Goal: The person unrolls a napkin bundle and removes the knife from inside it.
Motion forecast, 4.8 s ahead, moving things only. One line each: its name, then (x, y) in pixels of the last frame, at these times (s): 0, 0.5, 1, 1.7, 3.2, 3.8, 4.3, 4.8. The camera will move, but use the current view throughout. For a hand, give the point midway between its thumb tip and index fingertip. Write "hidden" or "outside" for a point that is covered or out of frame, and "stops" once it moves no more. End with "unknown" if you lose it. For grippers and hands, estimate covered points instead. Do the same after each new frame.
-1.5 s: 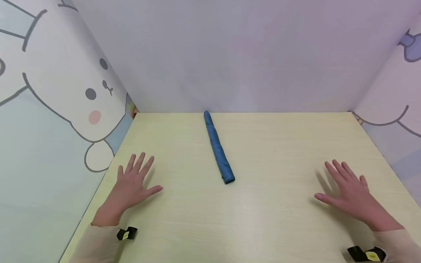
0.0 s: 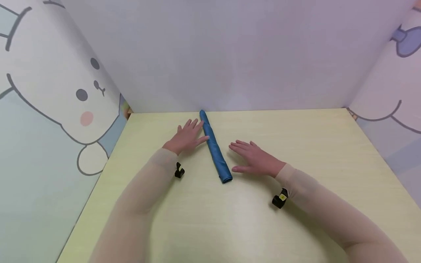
blue satin napkin bundle: (214, 148) (214, 147) hidden hidden (227, 157) stops

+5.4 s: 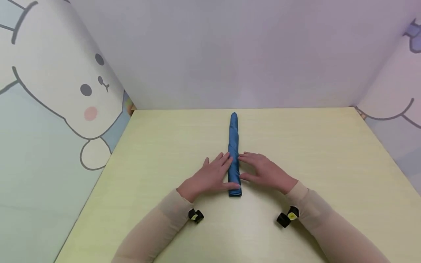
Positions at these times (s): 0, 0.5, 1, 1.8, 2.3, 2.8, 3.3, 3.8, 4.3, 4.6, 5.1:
right hand: (240, 170) (238, 171) (238, 174) (238, 177) stops

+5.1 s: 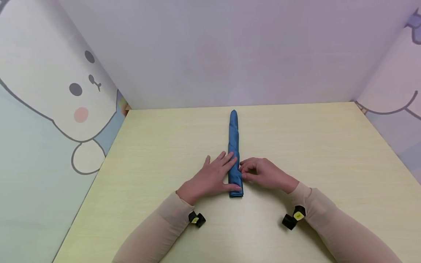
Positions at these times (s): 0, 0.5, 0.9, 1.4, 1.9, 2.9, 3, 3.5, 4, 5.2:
right hand: (242, 178) (243, 177) (242, 176) (244, 181) (245, 179) (252, 186) (249, 183) (241, 174) (239, 170) (236, 171)

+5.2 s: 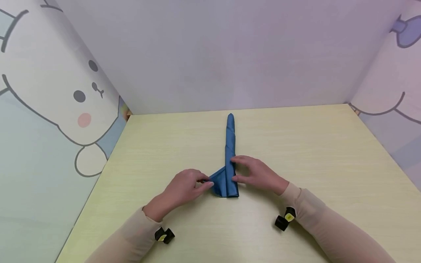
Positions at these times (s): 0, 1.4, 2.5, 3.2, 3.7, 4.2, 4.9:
left hand: (211, 187) (225, 183) unknown

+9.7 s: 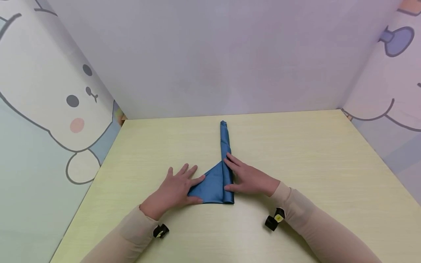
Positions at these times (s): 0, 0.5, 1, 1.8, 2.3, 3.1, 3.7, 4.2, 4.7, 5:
right hand: (225, 175) (221, 177) (216, 180) unknown

